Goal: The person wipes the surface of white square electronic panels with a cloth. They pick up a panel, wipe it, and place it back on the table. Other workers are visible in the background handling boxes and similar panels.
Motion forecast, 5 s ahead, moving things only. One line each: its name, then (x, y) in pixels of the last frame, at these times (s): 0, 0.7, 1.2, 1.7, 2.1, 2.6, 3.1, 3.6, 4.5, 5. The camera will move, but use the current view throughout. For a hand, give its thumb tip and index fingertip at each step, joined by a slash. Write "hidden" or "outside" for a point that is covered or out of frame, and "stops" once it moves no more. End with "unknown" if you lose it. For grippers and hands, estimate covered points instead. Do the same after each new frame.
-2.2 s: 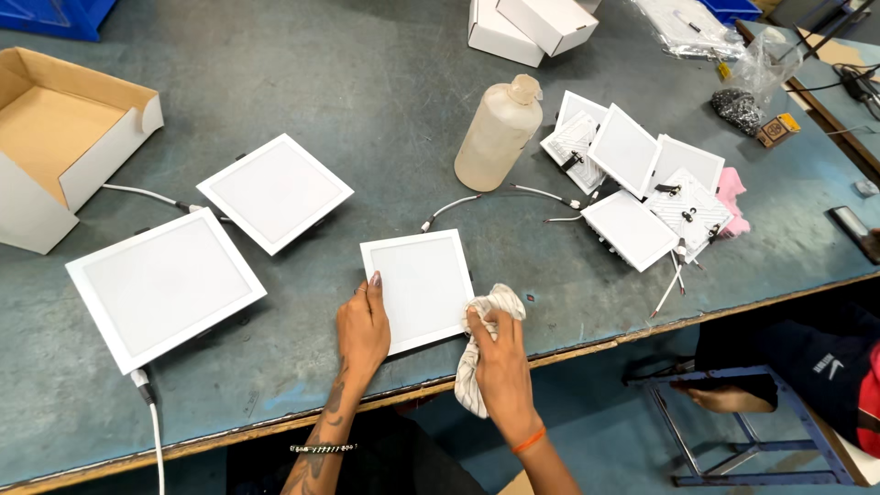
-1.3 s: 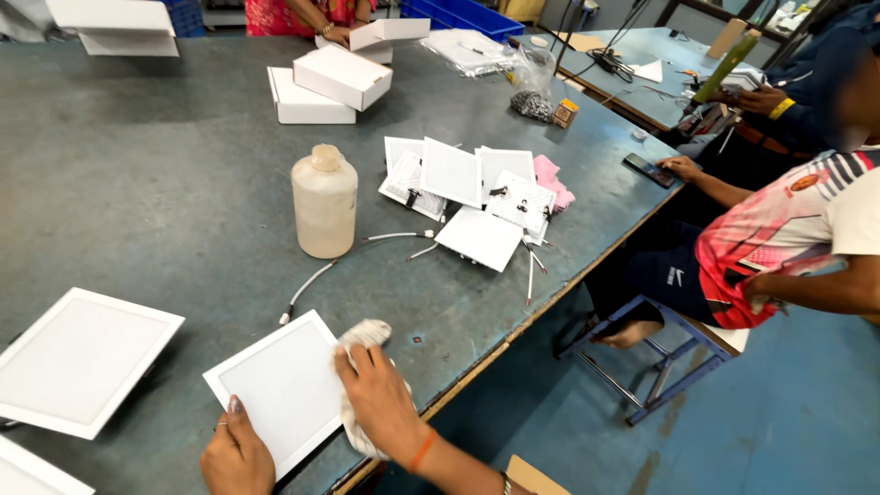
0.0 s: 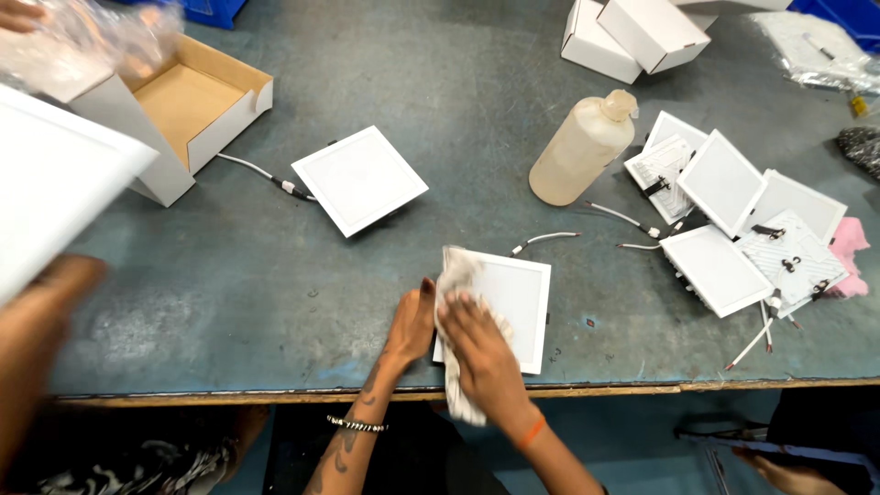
white square light panel: (495, 312) (486, 297) (487, 293) (478, 281) (470, 283) (454, 85) (527, 93) (534, 89) stops
white square light panel: (722, 182) (722, 182) (722, 182) (722, 182) (722, 182) (722, 182) (722, 182) (722, 182) (708, 184) (749, 146)
striped off-white cloth: (465, 327) (493, 283) (499, 303) (499, 336) (622, 318) (604, 317) (590, 306) (589, 306) (586, 314) (590, 302)
left hand: (427, 282)/(428, 315) (448, 277)/(442, 302) (445, 274)/(444, 298) (454, 277)/(443, 279) (429, 271)/(429, 279) (429, 112)/(420, 111) (510, 124)/(511, 124) (554, 92)/(552, 83) (694, 188)/(676, 203) (716, 141)/(700, 148)
right hand: (454, 343)/(440, 310) (474, 275)/(476, 236) (475, 295)/(471, 254) (506, 351)/(478, 327) (649, 308)/(656, 284) (628, 304)/(628, 286) (608, 319)/(611, 300) (609, 320)/(611, 303) (602, 323)/(605, 308) (612, 318)/(612, 302)

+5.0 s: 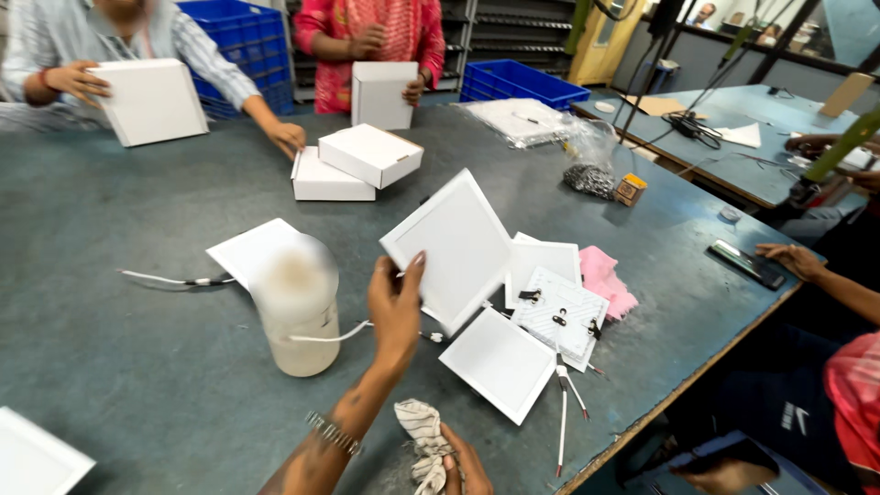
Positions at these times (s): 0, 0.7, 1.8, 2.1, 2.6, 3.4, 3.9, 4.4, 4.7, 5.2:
white square light panel: (450, 252) outside (270, 493) outside outside outside outside outside outside outside
striped off-white cloth: (424, 444) (427, 445) (273, 281) (267, 270) (300, 272) (439, 380) (397, 344) (345, 338) (357, 330) (299, 428)
translucent plastic bottle: (296, 311) (296, 311) (283, 323) (279, 321) (290, 322) (396, 338) (352, 397) (322, 409) stops
left hand: (418, 259)/(416, 264) outside outside outside outside outside outside outside outside outside
right hand: (452, 451)/(446, 428) (455, 404)/(455, 379) (254, 275)/(289, 249) (234, 297)/(292, 243) (284, 303)/(326, 264) (464, 351)/(445, 332) (371, 347)/(427, 308) (342, 338)/(364, 317) (380, 306)/(382, 298) (317, 423)/(314, 414)

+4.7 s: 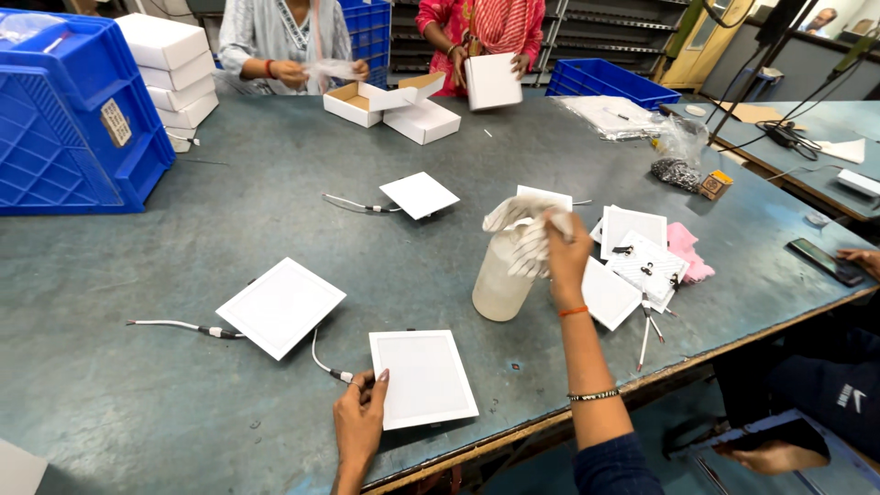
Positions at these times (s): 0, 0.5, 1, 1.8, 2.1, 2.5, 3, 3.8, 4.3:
striped off-white cloth: (525, 231) (471, 295) (381, 335) (381, 343) (415, 328) (399, 342) (461, 405) (414, 373) (451, 412)
left hand: (383, 374)/(380, 373) (401, 379)/(382, 368) (409, 389)/(392, 372) (405, 385)/(393, 363) (401, 379)/(390, 358) (408, 382)/(399, 369) (400, 378)/(393, 359) (385, 366)/(390, 364) (382, 358)/(393, 370)
right hand: (545, 215)/(544, 212) (486, 292)/(480, 290) (408, 373)/(385, 343) (418, 369)/(383, 350) (441, 361)/(412, 337) (435, 380)/(402, 357) (460, 450)/(454, 425) (400, 364)/(402, 335) (450, 416)/(428, 390)

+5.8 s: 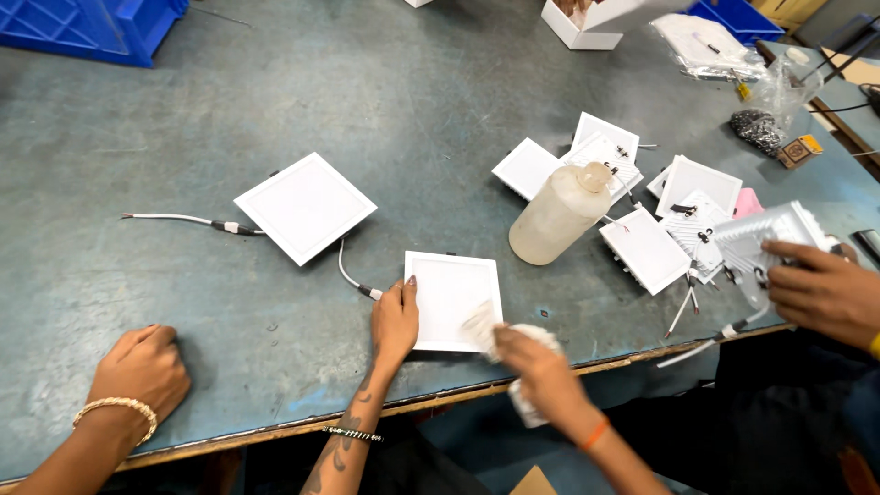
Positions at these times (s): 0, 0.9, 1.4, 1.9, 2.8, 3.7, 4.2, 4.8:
white square light panel: (452, 302) (453, 296) (455, 294) (452, 301) (421, 308) (431, 306) (412, 281) (386, 249)
striped off-white cloth: (514, 352) (429, 298) (443, 292) (450, 282) (460, 309) (657, 340) (473, 367) (591, 376)
left hand: (411, 280)/(413, 295) (395, 269)/(410, 291) (401, 267)/(413, 295) (403, 272)/(410, 302) (403, 276)/(405, 285) (404, 269)/(402, 278) unknown
right hand: (525, 369)/(498, 348) (418, 313)/(403, 282) (420, 286)/(406, 257) (421, 268)/(409, 247) (425, 309)/(423, 273) (694, 326)/(695, 309) (524, 288)/(515, 282) (641, 351)/(631, 342)

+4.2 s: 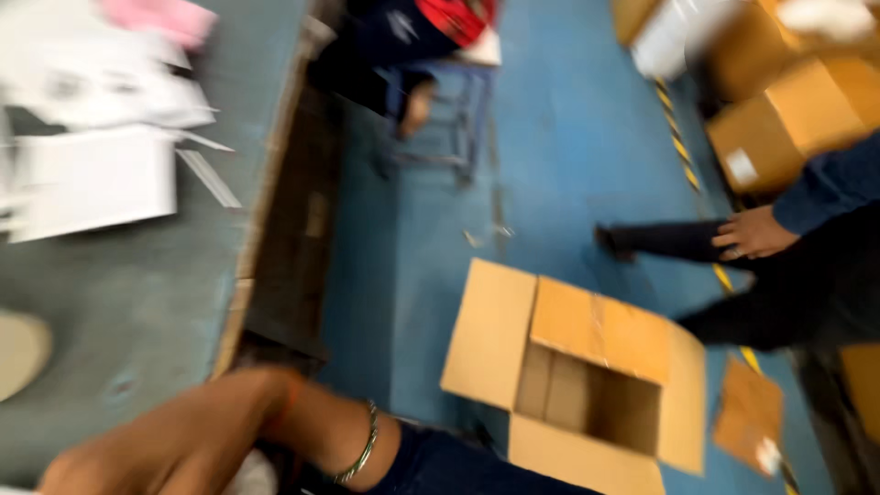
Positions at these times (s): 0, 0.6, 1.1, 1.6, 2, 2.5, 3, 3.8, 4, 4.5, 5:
white square light panel: (136, 462) (49, 488) outside outside outside stops
white square light panel: (118, 185) (118, 185) (118, 185) (118, 185) (121, 180) outside (147, 493) outside outside outside (144, 491)
striped off-white cloth: (247, 476) (301, 394) (379, 271) (357, 272) (360, 284) (343, 271) (335, 273) (142, 439) (141, 442) (173, 469) outside
right hand: (215, 361)/(205, 364) (327, 317)/(313, 318) (374, 223)/(358, 234) (363, 243)/(355, 248) (373, 257)/(369, 258) (347, 239)/(337, 244) (343, 227)/(326, 229) (113, 485)/(86, 458) (103, 493)/(78, 462) outside/(121, 484) outside

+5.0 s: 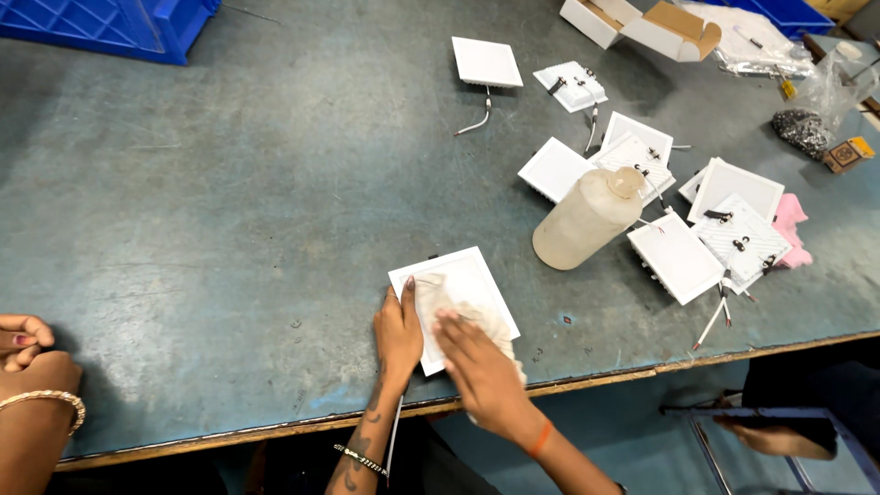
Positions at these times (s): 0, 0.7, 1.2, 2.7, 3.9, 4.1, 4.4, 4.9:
striped off-white cloth: (465, 325) (492, 349) (526, 342) (535, 358) (494, 292) (497, 310) (459, 293) (525, 357)
right hand: (449, 360)/(439, 324) (489, 377)/(471, 353) (532, 361)/(503, 325) (529, 369)/(504, 338) (464, 282)/(456, 251) (460, 306)/(453, 275) (428, 289)/(419, 260) (516, 351)/(507, 320)

